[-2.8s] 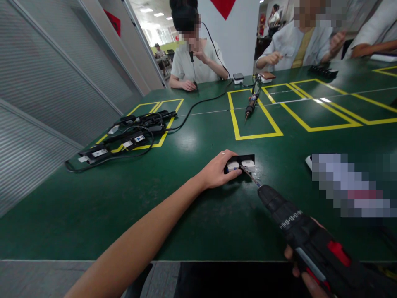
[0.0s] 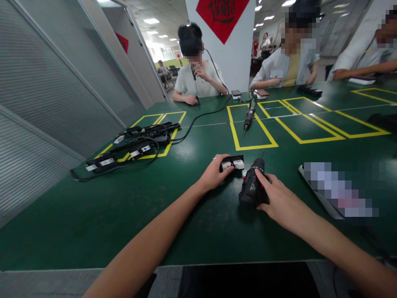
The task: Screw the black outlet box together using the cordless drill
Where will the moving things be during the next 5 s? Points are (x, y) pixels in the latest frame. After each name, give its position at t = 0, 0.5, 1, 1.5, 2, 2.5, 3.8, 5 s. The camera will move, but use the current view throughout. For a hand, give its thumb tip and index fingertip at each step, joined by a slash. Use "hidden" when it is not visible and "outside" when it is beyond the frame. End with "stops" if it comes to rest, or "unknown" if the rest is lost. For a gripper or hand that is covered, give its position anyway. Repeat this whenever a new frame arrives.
black cordless drill: (258, 189) (280, 189) stops
black outlet box: (233, 162) (236, 164) (236, 164) (236, 164) (232, 165) (234, 165) (159, 201) (173, 198)
white outlet module: (233, 165) (234, 167) (233, 168) (231, 168) (229, 169) (230, 169) (229, 160) (144, 174)

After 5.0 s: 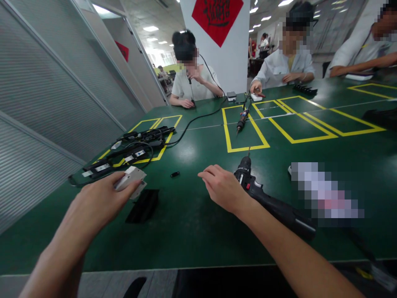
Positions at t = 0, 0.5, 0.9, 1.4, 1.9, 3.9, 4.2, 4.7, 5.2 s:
white outlet module: (130, 180) (135, 194) (143, 196) (145, 203) (140, 204) stops
small black clip: (175, 175) (175, 175) (175, 175) (163, 180) (151, 185) (138, 200) stops
left hand: (141, 180)/(131, 181) (144, 192)/(134, 198) (158, 200)/(142, 201) (147, 191)/(149, 194) (125, 198)/(130, 195) (136, 203)/(136, 198) (136, 205)/(138, 197) stops
right hand: (205, 180)/(198, 177) (205, 180)/(200, 178) (203, 184)/(201, 182) (172, 179)/(173, 174) (156, 187)/(153, 184) (141, 204)/(139, 203) (141, 202)/(140, 201) (140, 204)/(141, 200) (143, 205)/(146, 201)

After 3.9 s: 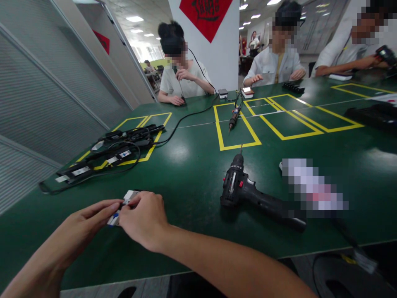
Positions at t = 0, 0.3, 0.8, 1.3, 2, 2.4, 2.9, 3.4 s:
black outlet box: (129, 209) (128, 209) (128, 209) (129, 210) (130, 209) (134, 206) (137, 202) (188, 180)
white outlet module: (123, 208) (124, 207) (124, 207) (125, 207) (126, 209) (128, 207) (132, 205) (193, 181)
left hand: (121, 208)/(122, 202) (121, 210)/(124, 201) (120, 209)/(126, 200) (120, 208)/(126, 202) (120, 211)/(124, 203) (126, 208)/(129, 199) (133, 200)/(138, 191) (194, 186)/(199, 173)
right hand: (127, 209)/(125, 208) (127, 207)/(125, 206) (126, 209)/(127, 205) (129, 209)/(133, 205) (130, 209)/(132, 206) (132, 206)/(134, 204) (138, 202)/(139, 201) (227, 206)/(223, 192)

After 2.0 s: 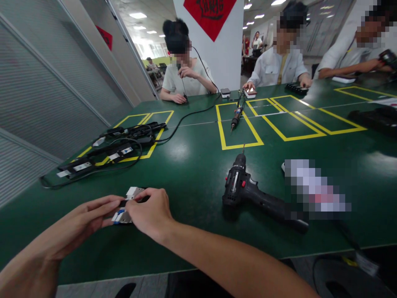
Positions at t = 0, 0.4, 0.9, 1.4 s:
black outlet box: (133, 205) (137, 202) (141, 198) (194, 178)
white outlet module: (127, 205) (130, 204) (133, 202) (195, 180)
left hand: (121, 207)/(125, 200) (127, 205)/(130, 196) (134, 197)/(139, 188) (196, 184)/(201, 171)
right hand: (131, 205)/(134, 203) (134, 203)/(136, 201) (139, 199)/(141, 198) (231, 205)/(226, 191)

